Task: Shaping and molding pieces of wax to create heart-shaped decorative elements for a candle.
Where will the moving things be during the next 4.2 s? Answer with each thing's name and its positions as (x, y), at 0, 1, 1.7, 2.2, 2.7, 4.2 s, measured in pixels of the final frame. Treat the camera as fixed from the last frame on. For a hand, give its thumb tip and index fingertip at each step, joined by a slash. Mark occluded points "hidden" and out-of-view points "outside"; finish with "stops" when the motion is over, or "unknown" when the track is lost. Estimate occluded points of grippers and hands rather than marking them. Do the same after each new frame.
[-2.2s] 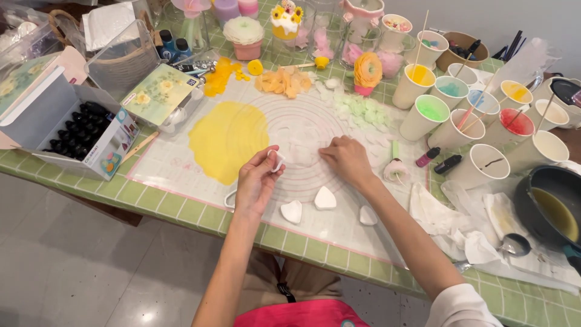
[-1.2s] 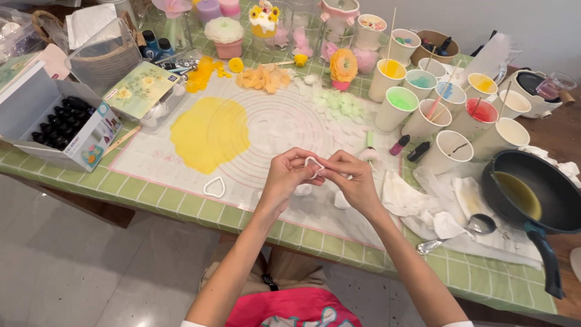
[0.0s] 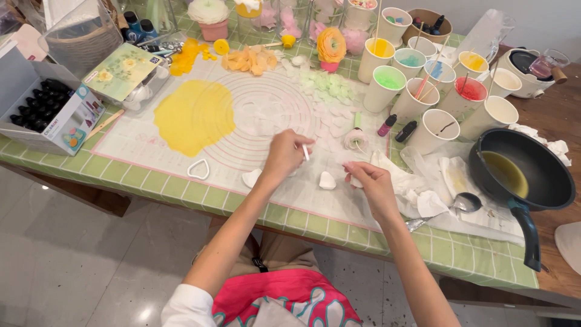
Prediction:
small white heart-shaped cutter: (305, 152) hidden hidden hidden (311, 173) (311, 173)
small white domed petal mold half: (327, 180) (327, 180) (328, 180) (329, 181) (363, 171) (371, 174)
small white concave petal mold half: (356, 180) (360, 171) (353, 179) (367, 179) (368, 176) (373, 178)
pale pink wax petal: (308, 152) (354, 168) (352, 177) (368, 177) hidden hidden
left hand: (311, 147)/(313, 140) (346, 161)/(345, 161) (350, 172)/(344, 171) (331, 193)/(335, 176) (367, 186)/(367, 158) (378, 186)/(370, 163)
right hand: (352, 166)/(344, 167) (373, 165)/(358, 161) (365, 172)/(351, 164) (384, 174)/(372, 167) (384, 174)/(369, 165) (385, 174)/(377, 164)

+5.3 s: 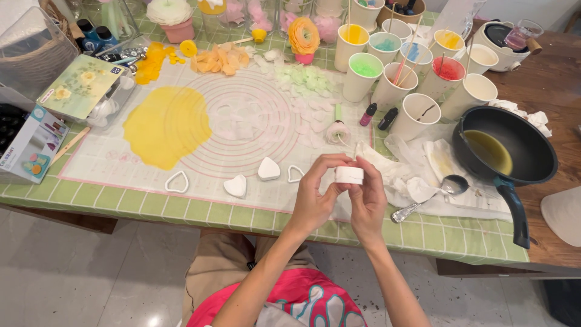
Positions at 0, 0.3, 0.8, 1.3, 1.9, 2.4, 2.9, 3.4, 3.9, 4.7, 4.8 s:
small white domed petal mold half: (349, 173) (340, 168) (334, 168) (336, 165) (324, 187) (324, 178) (326, 186) stops
small white concave petal mold half: (349, 179) (341, 174) (335, 173) (343, 168) (354, 176) (352, 180) (346, 178) (343, 166) stops
pale pink wax petal: hidden hidden hidden hidden (353, 174) (347, 178) (299, 135) hidden hidden hidden hidden
pale pink wax sheet scraps: (240, 120) (240, 120) (240, 120) (240, 120) (240, 120) (240, 120) (240, 120) (248, 116) (258, 122) (313, 89) (322, 91)
left hand: (351, 185)/(349, 167) (338, 175)/(337, 164) (330, 173)/(328, 166) (334, 162)/(333, 153) (326, 174)/(328, 165) (342, 175)/(343, 171) (299, 129)/(299, 128) (281, 133)/(279, 125) (266, 121)/(262, 115) (300, 102)/(300, 98) (310, 108)/(321, 98)
right hand: (352, 182)/(355, 164) (344, 174)/(345, 165) (337, 172)/(335, 166) (339, 175)/(341, 156) (363, 182)/(352, 168) (353, 185)/(350, 173) (351, 176)/(349, 161) (348, 157)/(350, 147) (339, 149)/(337, 141) (331, 53)/(300, 56) (322, 70)/(314, 62)

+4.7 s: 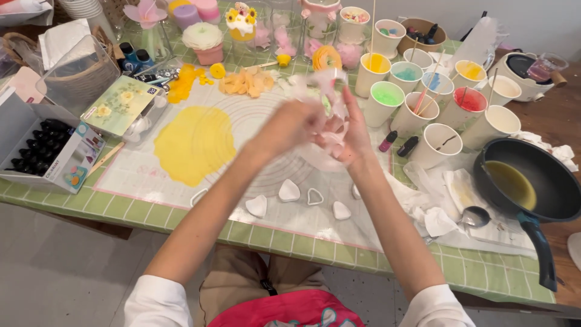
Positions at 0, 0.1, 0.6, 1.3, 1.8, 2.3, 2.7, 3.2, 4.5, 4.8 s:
pale pink wax sheet scraps: (329, 127) (338, 129) (393, 140) hidden hidden (462, 160) (464, 155) (467, 149) outside (577, 36)
left hand: (316, 133)/(316, 129) (325, 139)/(337, 130) (396, 166)/(413, 132) (476, 204)/(500, 151) (459, 211)/(480, 173) (435, 148)/(446, 124) (452, 170)/(474, 139) (439, 154)/(449, 147) (423, 52)/(430, 53) (393, 55)/(400, 58)
right hand: (348, 89)/(318, 90) (339, 103)/(331, 94) (380, 119)/(365, 112) (454, 153)/(412, 129) (484, 159)/(426, 133) (482, 147)/(436, 131) (457, 152)/(414, 137) (505, 145)/(446, 122) outside (578, 57)/outside

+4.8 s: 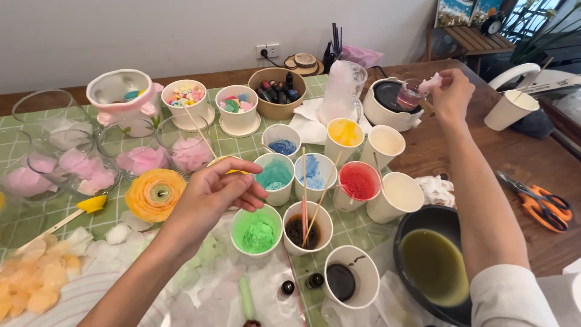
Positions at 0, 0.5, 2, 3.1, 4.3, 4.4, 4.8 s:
small white concave petal mold half: outside outside outside outside hidden hidden (170, 259)
pale pink wax sheet scraps: (430, 84) (419, 113) (419, 113) (419, 113) hidden hidden hidden
left hand: (248, 179)/(261, 174) (242, 188)/(255, 184) outside outside outside outside outside
right hand: (432, 83)/(441, 75) (446, 90)/(439, 81) outside outside (137, 310)/(130, 289) (134, 309)/(127, 288) outside/(38, 325)

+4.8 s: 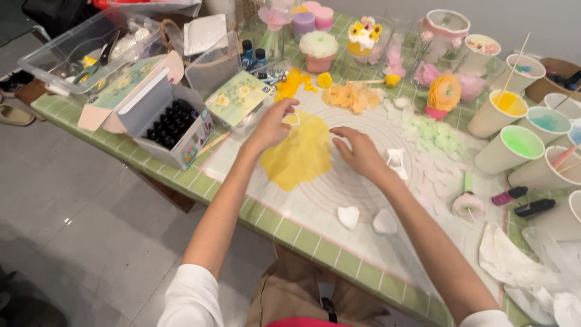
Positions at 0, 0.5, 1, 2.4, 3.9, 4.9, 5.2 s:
large white heart-shaped cutter: (290, 119) (292, 117) (291, 113) (289, 109) (292, 112) (365, 217) (364, 231)
left hand: (287, 128)/(297, 104) (284, 125)/(301, 101) (283, 119)/(285, 112) (285, 115)/(283, 113) (290, 124)/(293, 102) (365, 207)/(363, 203) (365, 223)/(366, 216)
right hand: (335, 142)/(332, 131) (310, 123)/(310, 113) (293, 125)/(295, 108) (289, 124)/(293, 111) (332, 131)/(332, 120) (368, 226)/(366, 203) (369, 236)/(368, 213)

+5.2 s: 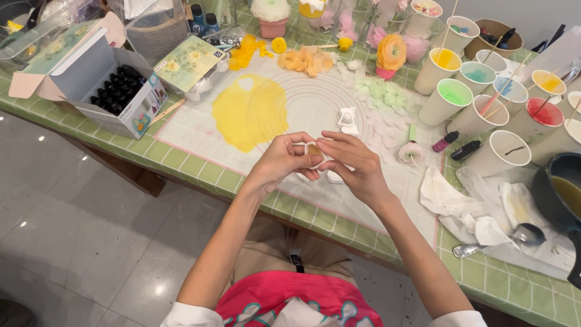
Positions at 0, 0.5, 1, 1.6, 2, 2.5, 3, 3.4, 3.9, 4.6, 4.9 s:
large white heart-shaped cutter: (313, 153) (307, 153) (304, 173) (273, 172) stops
large white concave petal mold half: (302, 176) (302, 176) (302, 176) (302, 176) (302, 176) (296, 174) (310, 172) (310, 172) (323, 166) (359, 148) (359, 148)
large white domed petal mold half: (334, 176) (334, 176) (334, 176) (334, 176) (334, 176) (334, 176) (334, 176) (334, 176) (335, 164) (335, 147) (351, 147)
yellow heart-shaped wax petal: (313, 152) (309, 153) (306, 174) (316, 162) (299, 148) (290, 145) (311, 170) (311, 170) (324, 163) (360, 146) (361, 142)
left hand: (319, 157)/(320, 151) (311, 146)/(320, 147) (301, 167)/(315, 149) (272, 167)/(286, 149) (292, 144)/(294, 145) (284, 140)/(283, 142) (309, 164)/(307, 163) (309, 165)/(304, 163) (323, 151)/(314, 152) (344, 158)/(328, 142) (365, 154)/(342, 148)
right hand: (323, 167)/(319, 143) (327, 159)/(324, 145) (319, 171)/(311, 165) (330, 168)/(321, 167) (320, 165)/(312, 157) (302, 179)/(304, 163) (322, 164)/(308, 163) (323, 163)/(305, 163) (329, 167)/(318, 159) (379, 146)/(363, 140) (376, 146)/(357, 138)

